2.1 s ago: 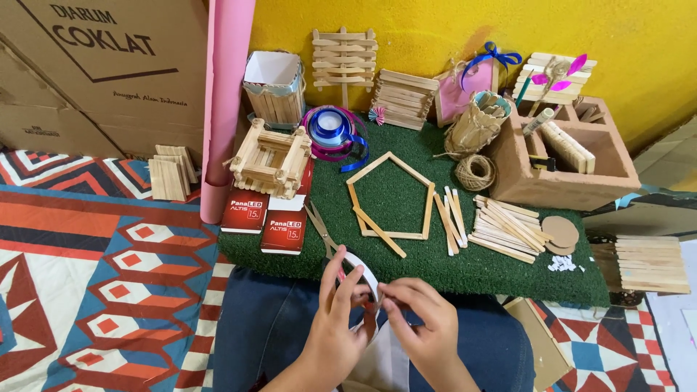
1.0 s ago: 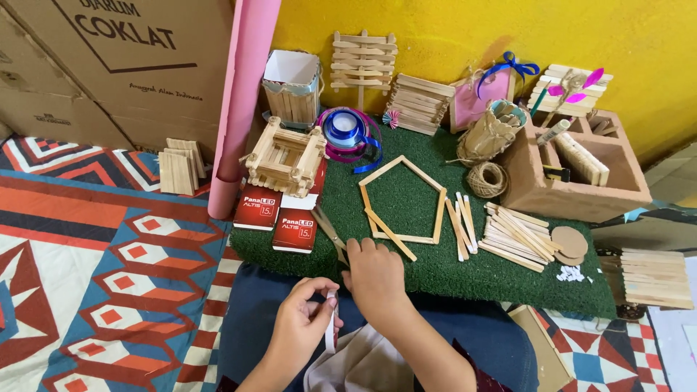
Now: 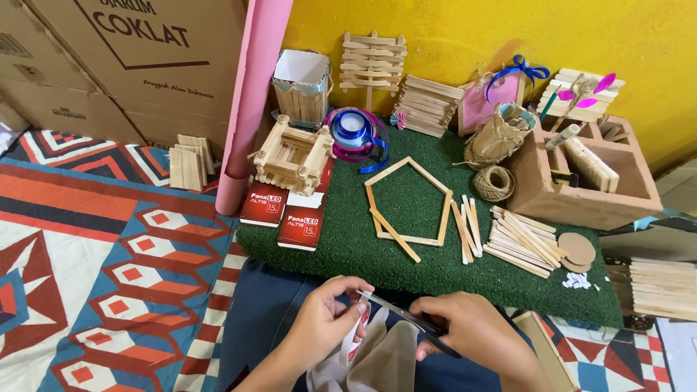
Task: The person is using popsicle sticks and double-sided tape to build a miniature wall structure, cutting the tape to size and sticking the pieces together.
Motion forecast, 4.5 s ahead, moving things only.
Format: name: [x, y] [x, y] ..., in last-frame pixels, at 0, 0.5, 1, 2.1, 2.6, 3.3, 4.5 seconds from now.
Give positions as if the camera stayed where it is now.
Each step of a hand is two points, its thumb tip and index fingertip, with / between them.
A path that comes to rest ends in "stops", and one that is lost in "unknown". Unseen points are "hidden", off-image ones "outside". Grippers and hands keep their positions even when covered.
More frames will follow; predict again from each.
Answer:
roll of white double-sided tape: [355, 330] [359, 333] [347, 340] [331, 320] [342, 313] [320, 280] [374, 296]
black-handled scissors: [412, 320] [414, 321] [405, 323] [347, 238] stops
popsicle stick: [394, 235] [394, 235] [394, 235] [394, 235] [394, 235] [395, 259] [382, 318]
popsicle stick: hidden hidden hidden hidden hidden [400, 254] [402, 310]
left hand: [363, 314]/[371, 292] [368, 322]/[378, 302] [358, 330]/[370, 298] [340, 299]/[346, 262] [345, 303]/[340, 254] [329, 283]/[331, 242] [393, 309]/[397, 310]
right hand: [413, 366]/[415, 321] [420, 365]/[422, 326] [413, 377]/[416, 326] [352, 279]/[351, 274] [386, 264]/[398, 247] [418, 292]/[429, 270] [415, 290]/[427, 268]

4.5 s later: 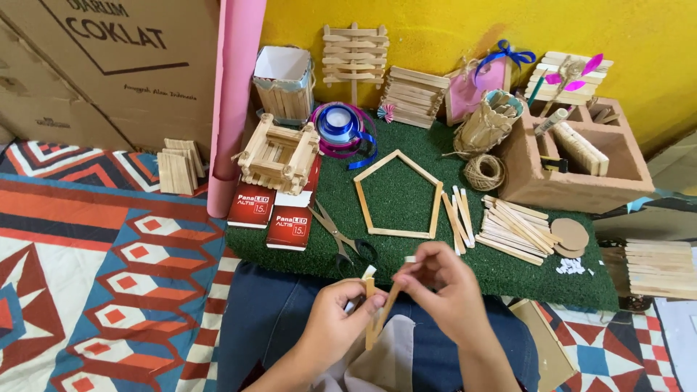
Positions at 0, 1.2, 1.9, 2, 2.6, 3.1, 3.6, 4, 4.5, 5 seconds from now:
roll of white double-sided tape: [360, 292] [334, 276] [340, 278] [345, 279] [351, 287] [355, 288] [362, 283] [354, 299] hidden hidden
popsicle stick: [370, 313] [337, 307] [344, 311] [348, 313] [358, 319] [360, 320] [375, 307] [367, 314] [366, 324] [366, 325]
popsicle stick: [389, 304] outside hidden hidden hidden hidden hidden hidden hidden hidden
popsicle stick: hidden hidden hidden hidden [517, 218] [533, 209] [402, 282] [386, 303] [386, 319] [383, 324]
popsicle stick: hidden hidden hidden hidden hidden [529, 211] [397, 284] [382, 305] [382, 319] [378, 325]
left hand: [380, 303]/[385, 305] [337, 289]/[349, 289] [346, 294]/[358, 290] [351, 297]/[363, 293] [359, 303]/[372, 302] [362, 305]/[375, 303] [380, 294]/[387, 279] [380, 292]/[387, 292] [383, 301]/[382, 310] [384, 304]/[382, 314]
right hand: [401, 283]/[413, 260] outside [570, 203]/[590, 195] [536, 229]/[556, 193] [528, 235]/[551, 200] [534, 226]/[564, 206] [413, 303]/[431, 272] [411, 289]/[410, 281] [397, 284]/[392, 276] [397, 288]/[391, 280]

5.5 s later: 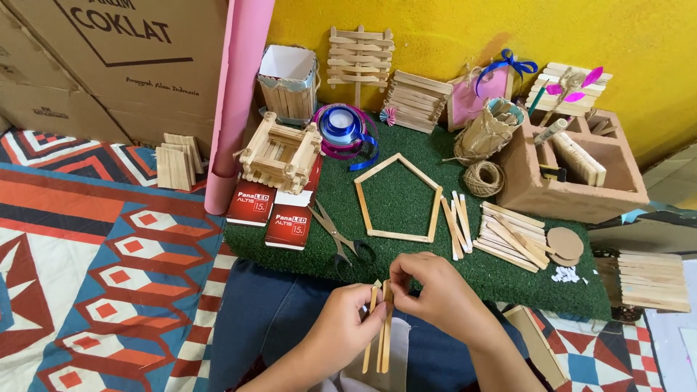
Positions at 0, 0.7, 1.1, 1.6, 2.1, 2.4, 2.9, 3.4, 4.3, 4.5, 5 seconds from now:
roll of white double-sided tape: hidden hidden hidden [343, 296] [335, 297] [346, 305] [344, 311] [332, 315] [336, 301] [323, 297] [311, 291]
black-handled scissors: [338, 237] [338, 237] [338, 237] [338, 237] [338, 237] [338, 237] [338, 237] [338, 237] [338, 237] [334, 232] [359, 244]
popsicle stick: [369, 330] [367, 330] [366, 331] [354, 311] [335, 326] [348, 331] [358, 308] [345, 291] [397, 245] stops
popsicle stick: [387, 328] [383, 331] [385, 331] [399, 264] [473, 242] [449, 263] [391, 219] [355, 302] [415, 234] stops
popsicle stick: [381, 329] [378, 331] [379, 331] [394, 266] [470, 244] [444, 264] [373, 235] stops
left hand: [384, 312]/[383, 318] [386, 313]/[379, 323] [383, 312]/[381, 321] [367, 286]/[373, 280] [332, 296]/[350, 301] [351, 302]/[364, 305] [350, 284]/[368, 283] [337, 291]/[352, 276] [332, 331]/[342, 268] [321, 331]/[323, 264] [311, 329]/[303, 263]
right hand: [394, 295]/[396, 288] [393, 297]/[391, 282] [387, 286]/[387, 289] [400, 289]/[396, 279] [471, 254]/[479, 250] [450, 280]/[451, 264] [392, 236]/[400, 237] [355, 312]/[358, 309] [363, 258]/[365, 252] [332, 262]/[351, 235] [370, 279]/[367, 253]

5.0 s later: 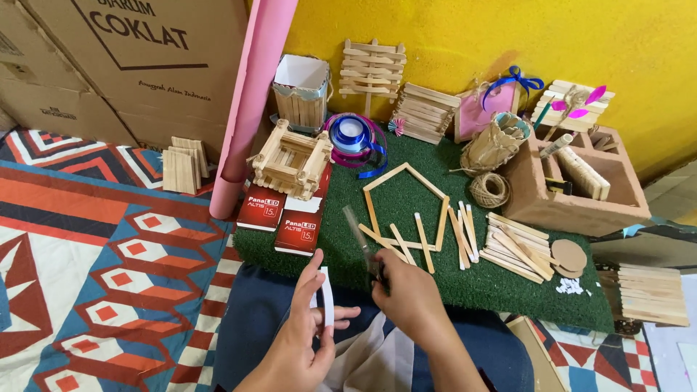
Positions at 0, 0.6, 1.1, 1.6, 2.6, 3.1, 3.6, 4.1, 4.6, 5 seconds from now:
roll of white double-sided tape: [326, 298] [370, 302] [390, 297] [388, 318] [393, 333] [391, 334] [377, 333] [314, 304] [326, 318] [353, 327]
black-handled scissors: [367, 254] [399, 285] [416, 298] [444, 329] [447, 334] [445, 334] [429, 335] [384, 261] [336, 242] [345, 242]
left hand: [324, 336]/[320, 270] [364, 341]/[364, 285] [386, 308]/[398, 288] [393, 320]/[403, 293] [397, 332]/[411, 307] [397, 334]/[411, 310] [384, 337]/[394, 317] [310, 317]/[315, 272] [322, 305]/[329, 262] [351, 317]/[359, 270]
right hand: [380, 289]/[378, 263] [364, 324]/[381, 290] [380, 335]/[400, 298] [441, 384]/[452, 337] [449, 383]/[455, 340] [452, 384]/[458, 342] [441, 387]/[444, 339] [370, 298]/[397, 261] [349, 256]/[344, 244] [366, 280]/[366, 280]

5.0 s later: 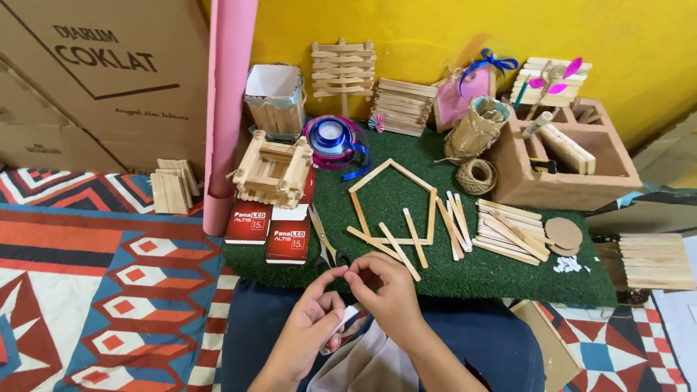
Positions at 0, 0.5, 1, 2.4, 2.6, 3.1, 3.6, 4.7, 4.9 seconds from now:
roll of white double-sided tape: [343, 328] [363, 323] [373, 294] [366, 287] [367, 287] [366, 289] [366, 287] [363, 295] [366, 292]
popsicle stick: [415, 238] [406, 242] [365, 288] [361, 310] [361, 309] [361, 313] [359, 316] [453, 222] [449, 222]
left hand: [340, 318]/[344, 270] [360, 305]/[372, 282] [385, 299]/[395, 293] [396, 307]/[389, 301] [397, 307]/[390, 302] [398, 309]/[389, 304] [396, 314]/[388, 308] [368, 315]/[361, 272] [370, 320]/[362, 271]
right hand: [350, 279]/[350, 279] [421, 265]/[435, 244] [403, 307]/[407, 291] [402, 308]/[405, 305] [404, 307]/[406, 306] [404, 309]/[406, 306] [401, 310]/[410, 311] [457, 252]/[457, 241] [381, 308]/[376, 290]

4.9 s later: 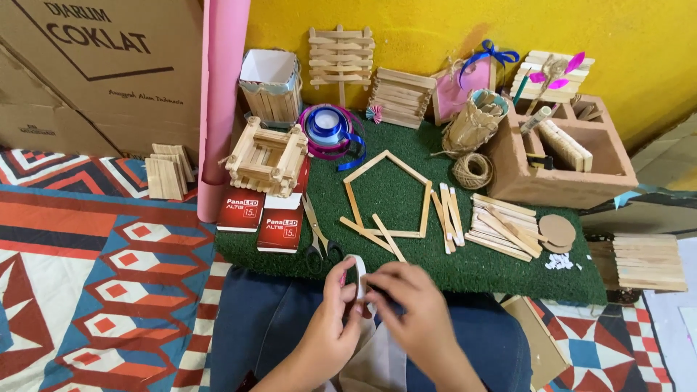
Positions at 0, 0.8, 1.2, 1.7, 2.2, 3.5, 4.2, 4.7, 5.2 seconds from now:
roll of white double-sided tape: [356, 283] [338, 294] [303, 308] [302, 305] [296, 292] [205, 216] [195, 228] [203, 224] [265, 261]
black-handled scissors: [317, 234] [317, 234] [313, 234] [335, 253] [336, 246] [342, 248] [350, 256] [355, 259] [391, 286]
square popsicle-stick basket: [266, 158] [266, 158] [266, 158] [266, 158] [266, 158] [266, 158] [258, 174] [261, 163] [257, 161]
red PanaLED box: [241, 208] [241, 208] [241, 208] [241, 208] [241, 208] [241, 216] [232, 220] [240, 213] [231, 211]
red PanaLED box with white flap: [281, 223] [281, 223] [281, 223] [281, 223] [281, 223] [281, 223] [265, 243] [275, 234] [271, 227]
left hand: [360, 311]/[354, 262] [349, 321]/[350, 286] [305, 305]/[307, 282] [302, 292]/[305, 271] [293, 277]/[296, 257] [221, 215]/[201, 201] [202, 218]/[187, 219] [218, 216]/[195, 213] [261, 261]/[259, 234]
right hand: [370, 299]/[366, 281] [360, 316]/[357, 306] [327, 268]/[327, 254] [353, 280]/[349, 266] [353, 269]/[346, 253] [353, 287]/[354, 255] [362, 297]/[364, 263] [365, 299]/[367, 266] [370, 311]/[382, 269]

